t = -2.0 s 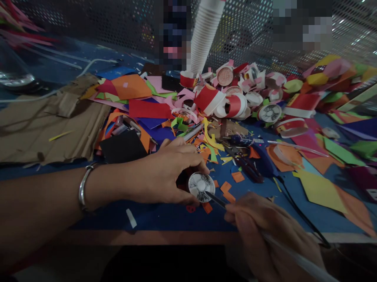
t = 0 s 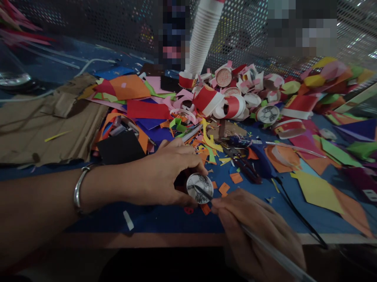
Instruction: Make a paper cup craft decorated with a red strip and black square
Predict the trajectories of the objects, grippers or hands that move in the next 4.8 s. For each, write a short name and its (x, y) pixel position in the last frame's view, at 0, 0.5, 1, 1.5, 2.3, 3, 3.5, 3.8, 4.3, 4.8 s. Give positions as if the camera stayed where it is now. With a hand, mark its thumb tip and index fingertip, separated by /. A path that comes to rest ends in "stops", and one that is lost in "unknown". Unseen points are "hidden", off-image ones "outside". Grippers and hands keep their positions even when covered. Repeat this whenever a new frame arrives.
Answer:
clear ballpoint pen: (254, 237) (259, 237) (262, 246) (253, 237) (246, 224) (246, 224) (254, 231) (245, 224) (253, 233) (254, 234)
right hand: (226, 208)/(212, 208) (230, 207)/(219, 202) (237, 214)/(227, 218) (228, 209)/(215, 207) (218, 203)/(209, 199) (217, 203)/(207, 198) (228, 206)/(213, 203) (218, 204)/(208, 200) (223, 206)/(210, 202) (225, 208)/(212, 205)

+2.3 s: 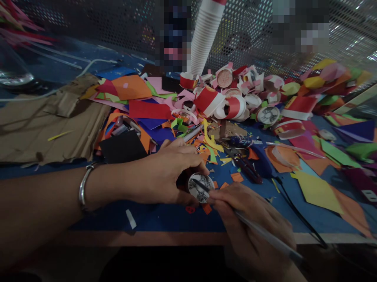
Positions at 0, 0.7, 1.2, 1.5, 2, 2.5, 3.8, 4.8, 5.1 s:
clear ballpoint pen: (247, 222) (247, 222) (255, 228) (247, 222) (254, 230) (255, 232) (248, 227) (249, 230) (261, 236)
right hand: (220, 202)/(211, 198) (219, 202)/(209, 197) (230, 204)/(215, 201) (220, 203)/(210, 199) (225, 205)/(212, 201) (227, 206)/(214, 203) (219, 202)/(209, 200) (220, 205)/(209, 203) (231, 211)/(219, 209)

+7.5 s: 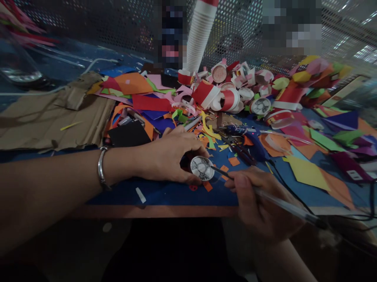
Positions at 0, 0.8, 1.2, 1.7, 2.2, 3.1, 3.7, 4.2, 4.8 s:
cut paper cup craft with drawn white base: (202, 168) (213, 160) (222, 155) (216, 152) (209, 157) (213, 162) (207, 157) (202, 162) (203, 156)
clear ballpoint pen: (268, 197) (252, 164) (258, 171) (256, 169) (259, 170) (261, 175) (253, 171) (248, 172) (249, 174)
left hand: (200, 184)/(205, 161) (202, 165)/(223, 149) (218, 170)/(219, 123) (218, 151)/(210, 137) (217, 153)/(209, 149) (211, 167)/(213, 148) (208, 148)/(209, 137) (202, 154)/(205, 142) (199, 179)/(209, 132)
right hand: (235, 179)/(229, 179) (225, 161)/(233, 148) (232, 159)/(239, 152) (231, 158)/(237, 153) (236, 157)/(239, 154) (236, 158)/(240, 157) (230, 162)/(235, 155) (227, 163)/(227, 157) (226, 164)/(230, 162)

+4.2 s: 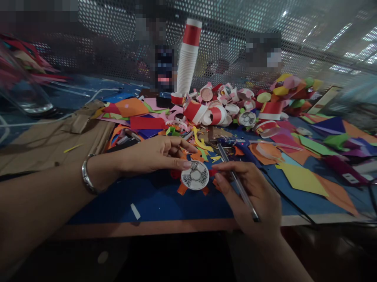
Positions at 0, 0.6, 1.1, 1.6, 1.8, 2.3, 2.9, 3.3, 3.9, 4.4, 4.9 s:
cut paper cup craft with drawn white base: (195, 175) (195, 169) (198, 164) (199, 163) (199, 162) (200, 165) (202, 172) (202, 170) (199, 159) (196, 154) (241, 102)
clear ballpoint pen: (238, 183) (240, 185) (240, 184) (241, 186) (241, 186) (248, 180) (243, 182) (258, 181) (244, 149) (229, 133) (267, 96)
left hand: (194, 167)/(197, 156) (191, 192)/(200, 146) (195, 169)/(194, 139) (196, 166)/(194, 137) (196, 164)/(193, 136) (197, 167)/(194, 138) (200, 180)/(201, 150) (197, 176)/(197, 163) (196, 162)/(194, 152) (194, 152)/(190, 147) (186, 152)/(185, 145)
right hand: (218, 175)/(217, 168) (218, 175)/(222, 173) (219, 174)/(223, 173) (218, 174)/(221, 173) (217, 174)/(221, 174) (226, 168)/(229, 165) (215, 174)/(223, 168) (244, 164)/(232, 164) (217, 145)/(216, 146) (201, 138)/(205, 136) (245, 94)/(250, 94)

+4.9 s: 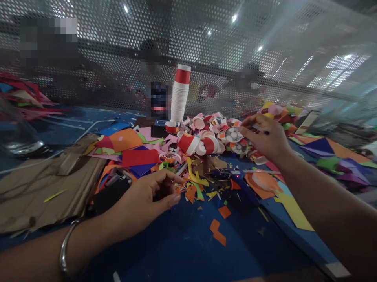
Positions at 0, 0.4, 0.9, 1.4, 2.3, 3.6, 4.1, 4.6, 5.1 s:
clear ballpoint pen: (258, 131) (249, 129) (259, 134) hidden hidden hidden hidden hidden hidden
left hand: (182, 197)/(181, 185) (182, 197)/(181, 187) (176, 184)/(175, 174) (164, 175)/(168, 168) (170, 180)/(171, 176) (144, 153)/(149, 152) (153, 155)/(151, 153) (165, 118)/(161, 113) (184, 94)/(181, 87)
right hand: (237, 128)/(242, 128) (234, 125)/(236, 121) (248, 134)/(246, 129) (267, 207)/(247, 202) (253, 160)/(246, 168) (240, 162)/(238, 169) (215, 184)/(209, 184) (220, 180)/(221, 191) (221, 176)/(221, 188)

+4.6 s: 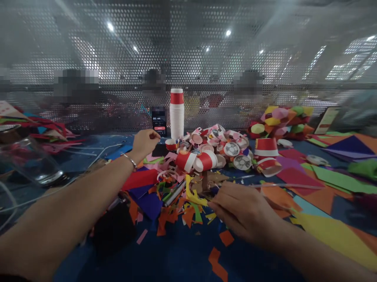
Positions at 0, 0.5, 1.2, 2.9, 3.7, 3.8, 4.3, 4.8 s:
red and white paper cup: (177, 98) (177, 98) (179, 96) hidden (187, 195) (172, 187) (173, 191) (178, 196)
dark-handled scissors: (232, 214) (232, 214) (232, 214) (232, 214) (232, 214) (232, 214) (229, 213) (214, 220)
left hand: (164, 137)/(161, 133) (181, 114)/(177, 108) (181, 97)/(179, 85) unknown
right hand: (212, 203)/(216, 215) (213, 199)/(216, 212) (213, 198)/(218, 213) (210, 197)/(209, 198) (214, 202)/(218, 206) (219, 198)/(225, 204) (231, 215)/(235, 219) (211, 214)/(216, 221)

